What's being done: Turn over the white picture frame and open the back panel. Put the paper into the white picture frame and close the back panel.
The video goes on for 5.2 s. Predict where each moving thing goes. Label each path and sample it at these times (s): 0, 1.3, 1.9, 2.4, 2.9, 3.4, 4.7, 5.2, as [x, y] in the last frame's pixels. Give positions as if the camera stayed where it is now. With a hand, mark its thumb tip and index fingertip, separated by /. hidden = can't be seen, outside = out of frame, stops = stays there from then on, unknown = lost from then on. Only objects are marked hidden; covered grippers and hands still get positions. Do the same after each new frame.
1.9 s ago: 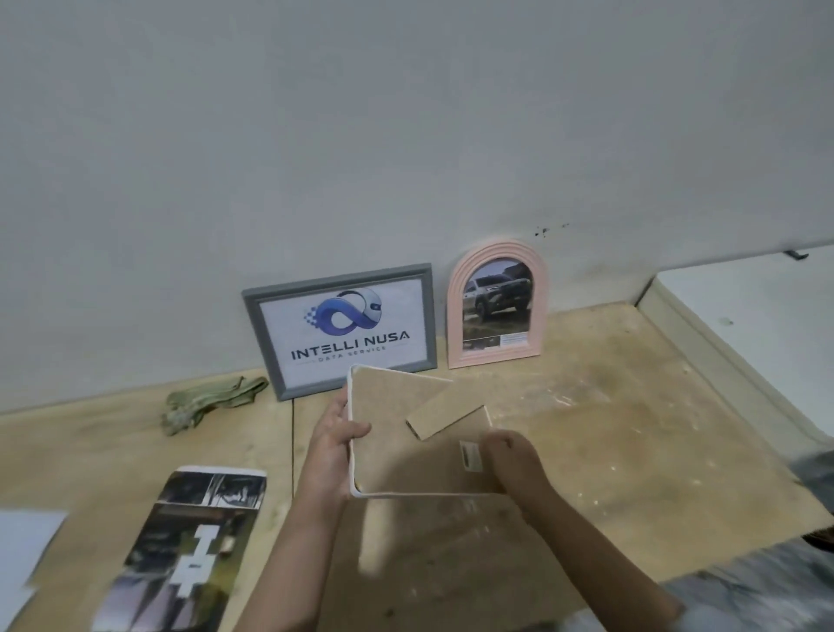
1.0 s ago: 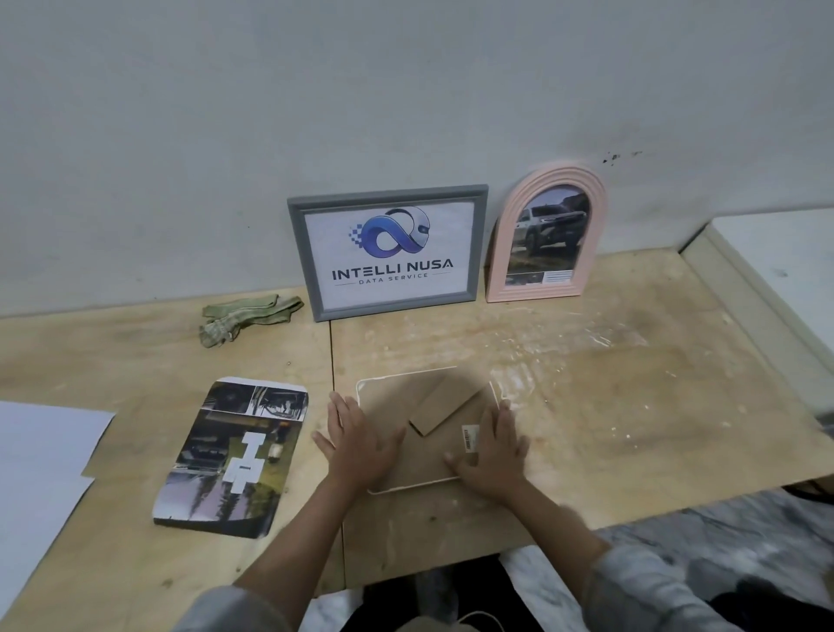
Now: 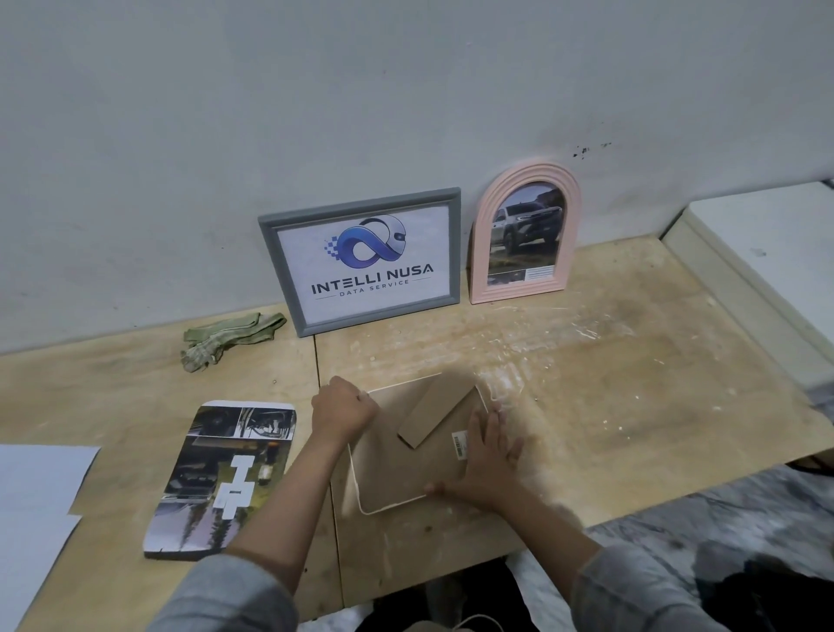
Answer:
brown back panel with stand: [420, 440] [421, 440] [420, 436] [528, 413] [626, 402] [634, 403] [612, 403] [612, 403]
white and orange printed paper: hidden hidden hidden [386, 442] [386, 442] [386, 442] [417, 438] [424, 423]
left hand: [361, 397]/[358, 407] [353, 406]/[350, 396] [344, 381]/[345, 381] [493, 390]/[460, 374] [592, 428]/[539, 377] [580, 418]/[552, 383] [396, 433]/[365, 409] [383, 418]/[361, 417]
right hand: [419, 489]/[479, 406] [425, 490]/[495, 403] [429, 451]/[490, 402] [557, 399]/[593, 381] [624, 419]/[646, 387] [616, 419]/[626, 398] [450, 427]/[448, 391] [464, 397]/[473, 381]

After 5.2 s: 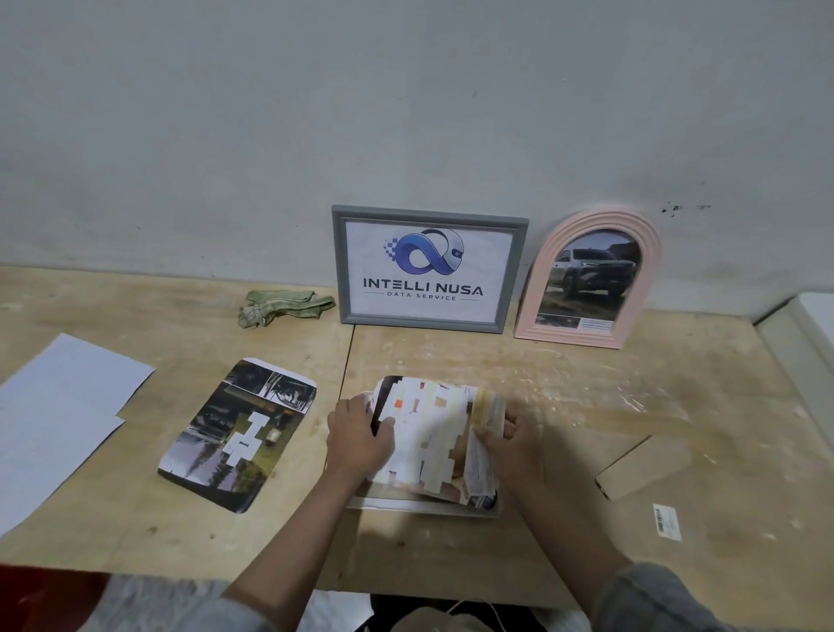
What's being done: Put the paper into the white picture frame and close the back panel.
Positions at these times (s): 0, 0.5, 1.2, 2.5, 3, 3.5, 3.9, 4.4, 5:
white and orange printed paper: [433, 439] [430, 433] [273, 419] [34, 450] [39, 443] stops
dark car brochure paper: [238, 434] [238, 434] [238, 434] [238, 434] [239, 440] [243, 440] [242, 421] [339, 410] [414, 451]
left hand: [390, 421]/[372, 413] [359, 424]/[360, 418] [187, 449]/[154, 457] [21, 485]/outside [166, 464]/[140, 469] [205, 471]/[163, 466] [194, 459]/[171, 470] [281, 423]/[285, 414] [375, 472]/[381, 439]
right hand: [476, 426]/[489, 412] [469, 413]/[459, 393] [295, 374]/[300, 359] [83, 423]/[99, 397] [233, 406]/[247, 376] [265, 400]/[287, 373] [288, 372]/[289, 378] [406, 399]/[394, 378] [473, 470]/[485, 442]

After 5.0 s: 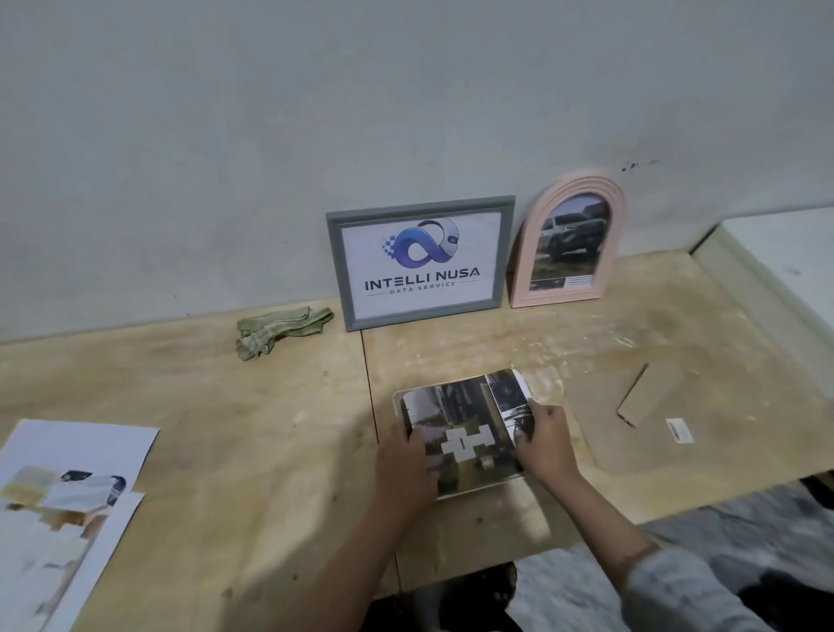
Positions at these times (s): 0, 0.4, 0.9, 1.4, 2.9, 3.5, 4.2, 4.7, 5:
brown back panel with stand: [632, 412] [632, 412] [632, 412] [645, 413] [583, 413] [488, 426] [477, 429] stops
left hand: [436, 463]/[431, 431] [444, 477]/[416, 400] [437, 481]/[415, 400] [515, 439]/[489, 417] [552, 419]/[504, 422] [451, 443]/[428, 443] [449, 459]/[410, 426] [459, 475]/[413, 423] [445, 480]/[415, 435]
right hand: [522, 436]/[523, 408] [506, 449]/[509, 390] [512, 461]/[508, 395] [568, 424]/[568, 381] [620, 410]/[633, 384] [518, 427]/[529, 392] [503, 455]/[515, 404] [526, 476]/[517, 400] [533, 461]/[513, 400]

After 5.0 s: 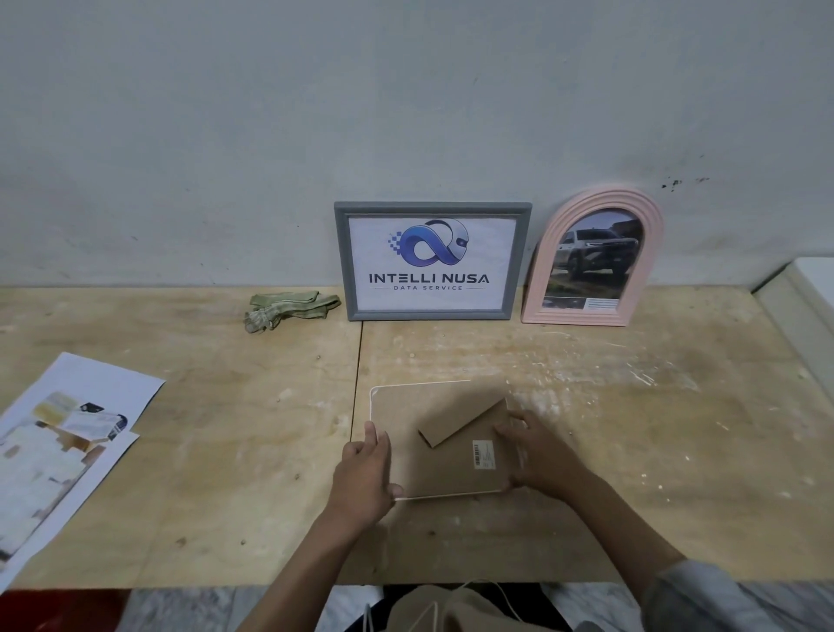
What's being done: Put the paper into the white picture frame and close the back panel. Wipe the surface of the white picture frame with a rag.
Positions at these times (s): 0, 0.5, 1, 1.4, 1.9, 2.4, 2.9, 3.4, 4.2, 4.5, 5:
white picture frame: [440, 438] [444, 439] [443, 438] [442, 441] [443, 437] [448, 442] [458, 379] [467, 339] [465, 337] [465, 349] [462, 383]
brown back panel with stand: [440, 438] [444, 439] [442, 437] [442, 440] [443, 436] [448, 441] [458, 379] [463, 335] hidden hidden hidden
dark car brochure paper: hidden hidden hidden hidden hidden hidden hidden hidden [466, 334] [467, 347] [470, 381]
left hand: [405, 485]/[385, 433] [383, 478]/[378, 424] [380, 467]/[387, 390] [383, 473]/[393, 389] [389, 459]/[391, 388] [386, 449]/[386, 456] [383, 394]/[379, 405] [381, 350]/[380, 354] [401, 349]/[405, 358] [399, 357]/[406, 373] [408, 404]/[422, 433]
right hand: [501, 486]/[495, 417] [504, 470]/[490, 402] [498, 466]/[478, 377] [501, 472]/[476, 381] [500, 468]/[479, 381] [478, 439]/[503, 395] [464, 432]/[468, 389] [480, 365]/[475, 350] [533, 322]/[512, 337] [531, 334]/[505, 346] [523, 351]/[506, 371]

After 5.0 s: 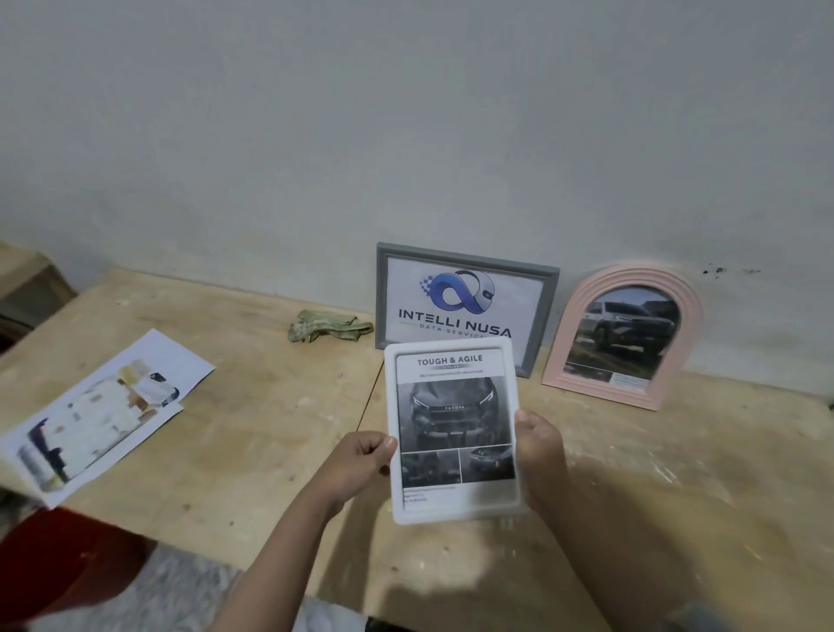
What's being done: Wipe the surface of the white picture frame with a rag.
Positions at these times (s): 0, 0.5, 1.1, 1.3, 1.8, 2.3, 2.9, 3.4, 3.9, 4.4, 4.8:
white picture frame: [453, 430] [453, 440] [376, 418] [290, 402] [183, 363] [193, 359] [278, 350] [345, 351] [388, 372] [362, 349] [373, 351]
dark car brochure paper: [453, 429] [454, 440] [376, 416] [290, 401] [182, 362] [193, 358] [278, 352] [345, 351] [388, 372] [362, 349] [373, 348]
green rag: [328, 327] [328, 327] [328, 327] [328, 327] [319, 331] [297, 293] [307, 314] [368, 456] [417, 300] [394, 417] [383, 376]
left hand: [394, 438]/[401, 469] [389, 452]/[390, 473] [314, 422]/[334, 431] [228, 411]/[248, 422] [123, 370]/[144, 380] [140, 365]/[151, 372] [221, 351]/[230, 362] [276, 350]/[290, 360] [307, 362]/[320, 382] [281, 344]/[300, 358] [289, 341]/[301, 364]
right hand: [518, 411]/[499, 428] [519, 419]/[500, 435] [436, 400]/[418, 412] [373, 365]/[364, 367] [332, 335]/[330, 319] [308, 306]/[304, 289] [356, 322]/[322, 290] [417, 448]/[379, 433] [467, 331]/[430, 272] [445, 421]/[406, 397] [417, 383]/[388, 367]

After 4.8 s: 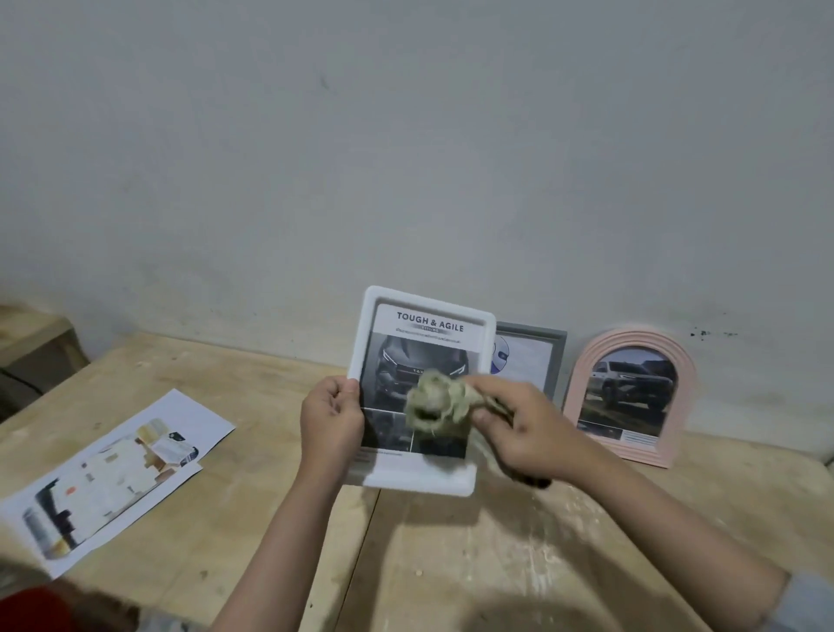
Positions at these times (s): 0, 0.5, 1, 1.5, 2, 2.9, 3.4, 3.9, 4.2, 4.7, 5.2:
white picture frame: [420, 391] [426, 407] [409, 407] [425, 411] [411, 400] [440, 406] [416, 396] [437, 418] [428, 410] [424, 409] [461, 444]
dark car brochure paper: [420, 388] [426, 407] [409, 407] [425, 411] [411, 397] [442, 386] [416, 396] [431, 421] [431, 393] [424, 407] [459, 450]
green rag: [443, 404] [405, 398] [385, 522] [402, 361] [385, 498] [393, 440] [388, 495] [413, 360] [389, 428] [388, 491] [401, 369]
left hand: [347, 380]/[355, 402] [348, 385]/[369, 402] [330, 393]/[335, 425] [346, 391]/[363, 415] [335, 390]/[349, 417] [373, 395]/[382, 410] [349, 387]/[356, 404] [373, 391]/[380, 413] [365, 397]/[374, 412] [358, 397]/[357, 422] [398, 403]/[395, 432]
right hand: [473, 411]/[446, 397] [461, 426]/[413, 370] [429, 513]/[385, 498] [463, 383]/[412, 337] [438, 503]/[388, 467] [444, 453]/[391, 414] [419, 477]/[389, 473] [458, 389]/[427, 340] [440, 447]/[388, 396] [414, 480]/[386, 476] [433, 370]/[396, 363]

